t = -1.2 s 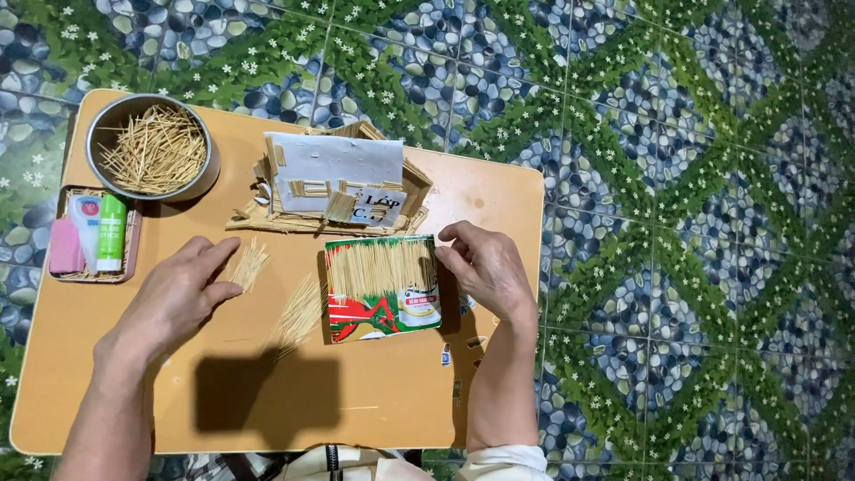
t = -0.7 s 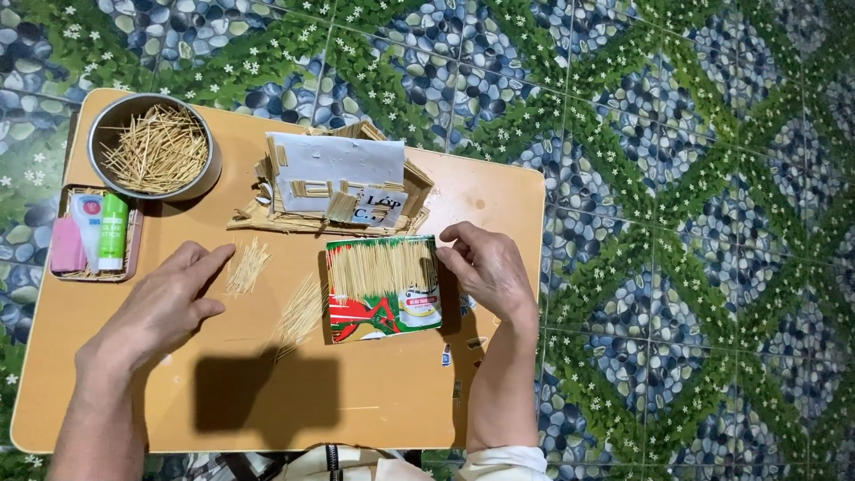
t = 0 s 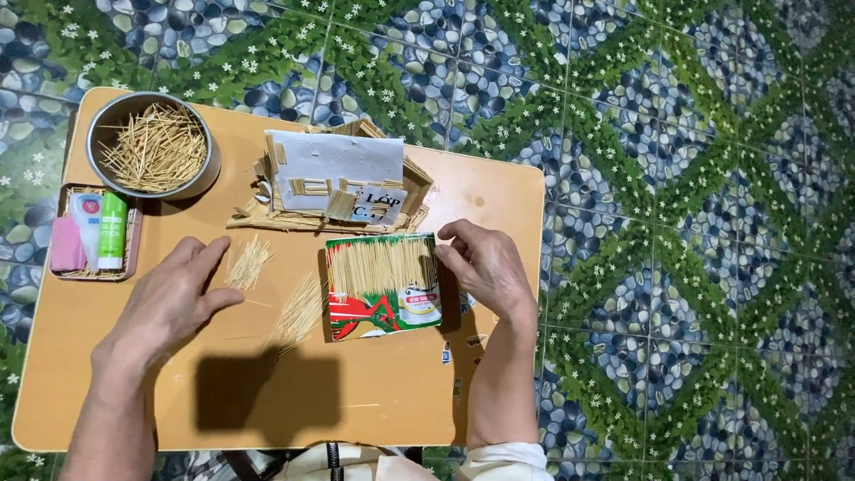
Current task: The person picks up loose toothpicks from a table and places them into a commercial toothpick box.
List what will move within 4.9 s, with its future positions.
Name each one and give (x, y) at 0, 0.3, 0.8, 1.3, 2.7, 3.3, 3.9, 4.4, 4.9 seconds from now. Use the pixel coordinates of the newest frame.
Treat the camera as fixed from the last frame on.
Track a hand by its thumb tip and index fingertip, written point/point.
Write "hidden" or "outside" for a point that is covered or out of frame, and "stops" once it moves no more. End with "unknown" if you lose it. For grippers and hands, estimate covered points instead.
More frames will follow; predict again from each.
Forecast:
small bunch of loose toothpicks: (248, 263) (248, 263) (248, 260) (254, 255) hidden (232, 275) (234, 260) (232, 263) (221, 269)
left hand: (238, 297)/(227, 242) (250, 297)/(224, 231) (261, 278)/(232, 241) (268, 266)/(255, 240) (272, 264)/(262, 252) (235, 287)/(217, 259) (231, 268)/(234, 257) (230, 274)/(227, 259) (172, 295)/(177, 271)

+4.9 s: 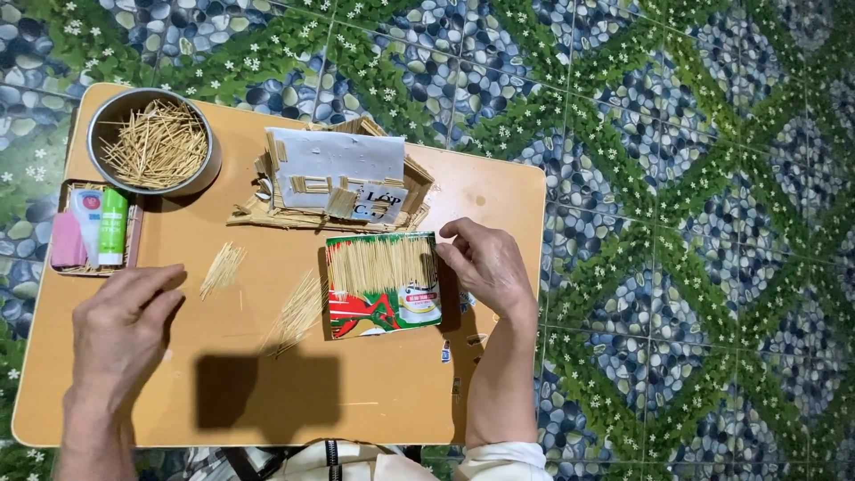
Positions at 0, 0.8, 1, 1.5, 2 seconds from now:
left hand: (173, 294)/(178, 269) (208, 295)/(196, 262) (213, 285)/(207, 261) (231, 279)/(218, 253) (241, 271)/(243, 238)

